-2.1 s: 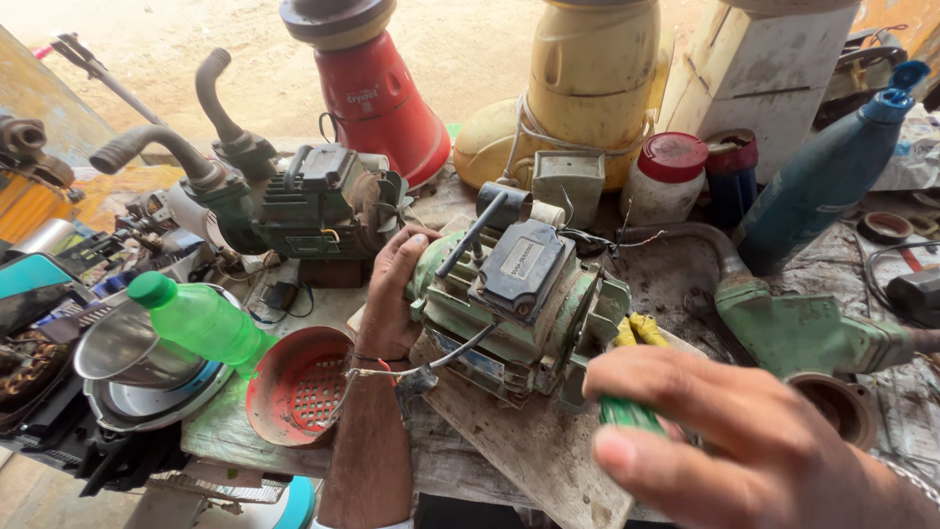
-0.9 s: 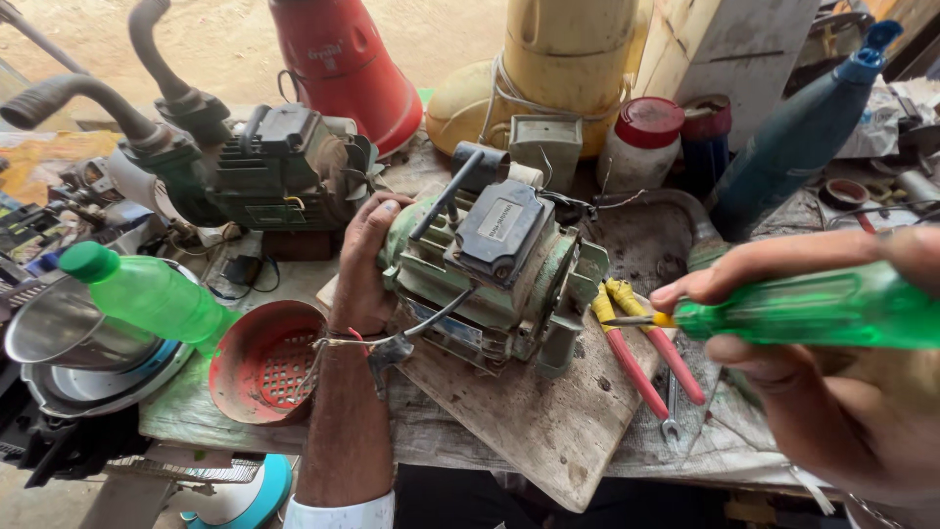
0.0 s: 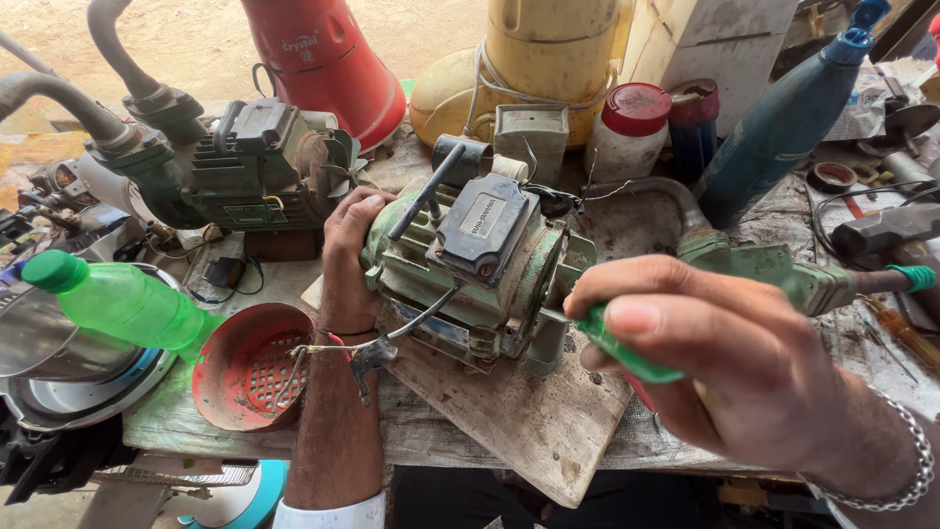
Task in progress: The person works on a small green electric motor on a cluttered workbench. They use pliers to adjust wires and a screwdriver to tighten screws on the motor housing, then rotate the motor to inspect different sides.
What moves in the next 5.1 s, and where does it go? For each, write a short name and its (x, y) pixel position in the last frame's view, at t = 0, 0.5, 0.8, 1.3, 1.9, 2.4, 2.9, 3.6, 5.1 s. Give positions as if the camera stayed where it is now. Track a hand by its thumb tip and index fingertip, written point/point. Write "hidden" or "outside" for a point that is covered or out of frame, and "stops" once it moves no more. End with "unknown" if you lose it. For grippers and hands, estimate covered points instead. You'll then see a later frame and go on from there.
green-handled screwdriver: (617, 341) (664, 404) (640, 279) (616, 253) (592, 247) (548, 184) (772, 247) (671, 298) hidden
left hand: (370, 201)/(397, 205) (368, 202)/(396, 208) (367, 204)/(395, 211) (364, 207)/(389, 203) (365, 207)/(376, 205) (368, 207)/(374, 206) (350, 205)/(387, 202) (321, 202)/(374, 211) (296, 218)/(368, 196)
right hand: (581, 346)/(576, 284) (627, 423)/(648, 374) (631, 325)/(686, 242) (599, 296)/(638, 182) (565, 278)/(568, 165) (533, 230)/(533, 100) (773, 255)/(811, 223) (667, 327)/(688, 305) (567, 356)/(592, 302)

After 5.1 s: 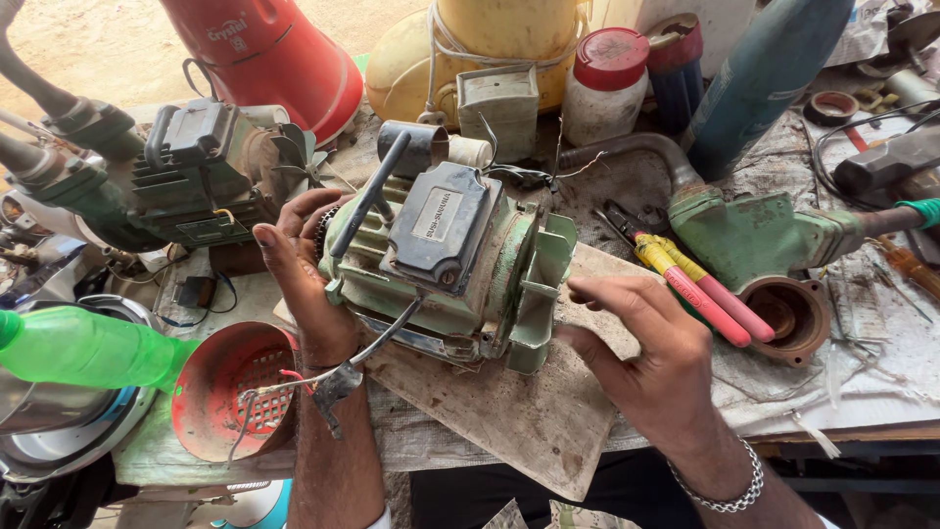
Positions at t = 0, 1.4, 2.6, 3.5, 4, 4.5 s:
right hand: (559, 339)/(580, 278) (560, 308)/(581, 268) (878, 187)/(837, 151) (934, 123)/(875, 100) (927, 163)/(877, 133) (921, 153)/(872, 122)

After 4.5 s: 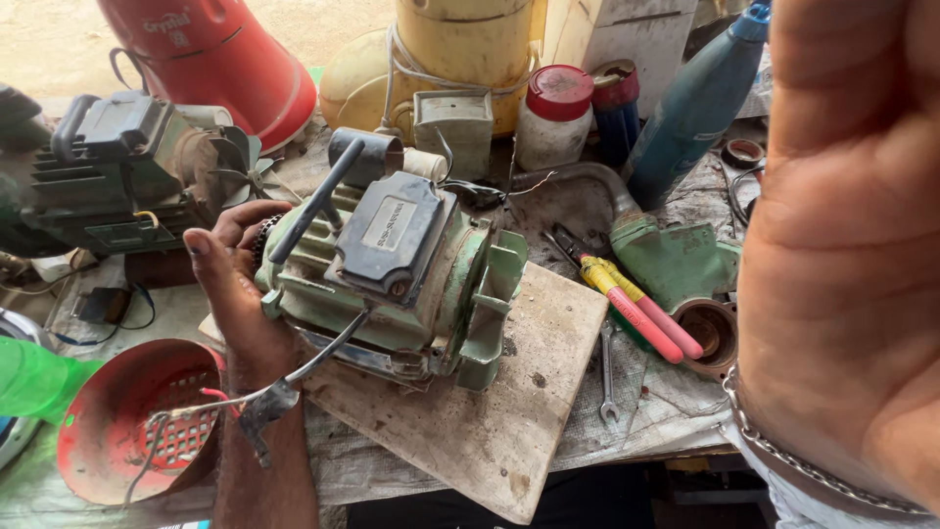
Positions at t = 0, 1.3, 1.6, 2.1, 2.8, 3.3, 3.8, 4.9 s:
light green electric motor with grey cover: (388, 270) (396, 263) (394, 271) (396, 271) (404, 269) (401, 268) (411, 272) (406, 277)
left hand: (181, 235)/(277, 208) (180, 225)/(280, 196) (188, 233)/(282, 206) (192, 231)/(284, 207) (196, 228)/(289, 204) (245, 230)/(294, 208) (263, 215)/(303, 203) (201, 226)/(288, 199)
right hand: (819, 192)/(779, 165) (760, 156)/(739, 132) (747, 143)/(729, 122) (727, 125)/(712, 109) (670, 140)/(665, 123) (644, 214)/(651, 181) (523, 343)/(546, 262) (593, 351)/(546, 299)

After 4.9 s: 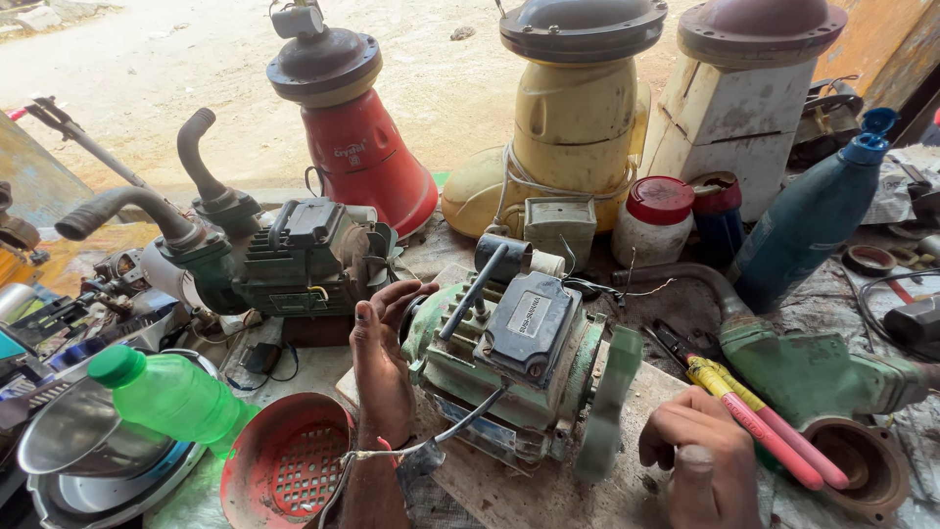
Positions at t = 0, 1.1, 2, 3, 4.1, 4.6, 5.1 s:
red and yellow pliers: (740, 404) (740, 404) (740, 404) (727, 391) outside outside outside
small silver wrench: (726, 490) (726, 490) (726, 490) (726, 490) (726, 490) (729, 475) (873, 450)
left hand: (358, 302)/(417, 283) (361, 305)/(421, 282) (358, 305)/(422, 281) (370, 307)/(427, 288) (380, 288)/(429, 286) (382, 291)/(428, 290) (372, 299)/(418, 313)
right hand: (710, 458)/(649, 397) (685, 426)/(653, 384) (686, 451)/(647, 386) (700, 405)/(727, 378) (937, 473)/outside (704, 493)/(724, 442) (882, 497)/(894, 485)

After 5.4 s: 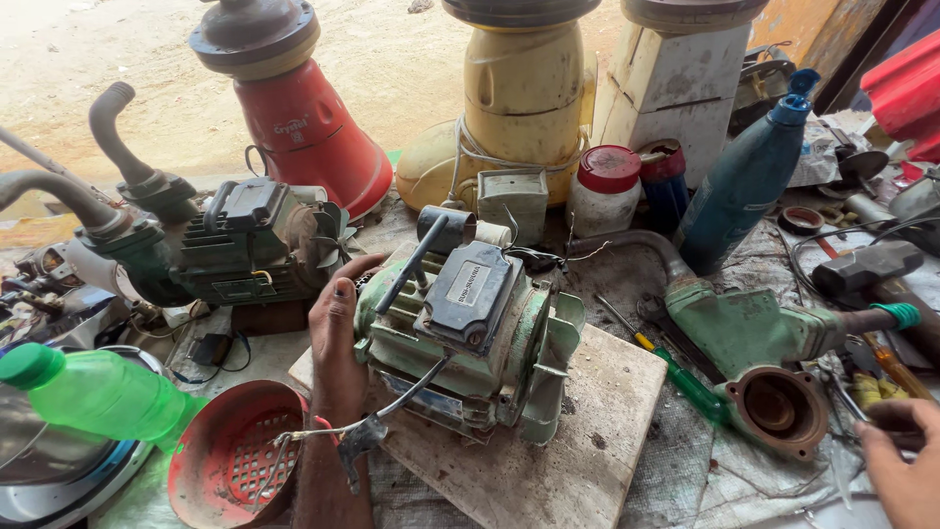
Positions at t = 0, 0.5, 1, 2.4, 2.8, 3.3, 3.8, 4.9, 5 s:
light green electric motor with grey cover: (461, 332) (460, 320) (480, 299) (421, 347) (437, 345) (439, 341) (440, 337) (427, 344) (426, 346)
small silver wrench: (849, 403) (879, 439) stops
left hand: (334, 279)/(378, 262) (346, 278)/(385, 268) (360, 283)/(388, 271) (319, 288)/(359, 272) (325, 288)/(366, 269) stops
right hand: (836, 426)/(862, 418) (581, 487)/(593, 430) (593, 496)/(621, 379) (649, 382)/(622, 360) (613, 314)/(618, 298) (577, 307)/(570, 271) (615, 270)/(603, 272) (661, 310)/(665, 296) (686, 272)/(672, 264)

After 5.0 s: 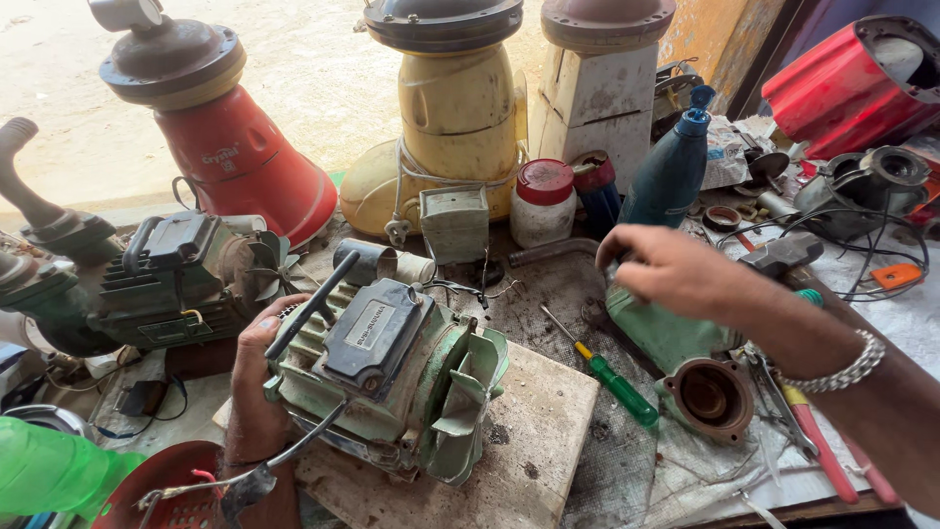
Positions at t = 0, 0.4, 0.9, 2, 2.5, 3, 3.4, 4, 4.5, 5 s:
green-handled screwdriver: (607, 373) (607, 373) (607, 373) (607, 373) (607, 373) (607, 373) (604, 373) (682, 412) stops
green pump housing with bent pipe: (668, 331) (665, 332) (683, 334) (807, 272) (756, 287) stops
right hand: (624, 275)/(613, 269) (607, 271)/(651, 274) (616, 268)/(648, 259) (776, 179)/(842, 181) (697, 207)/(721, 210) (631, 316)/(625, 291) (603, 376)/(617, 347) (664, 382)/(672, 350) (549, 334)/(558, 327) (589, 301)/(588, 294)

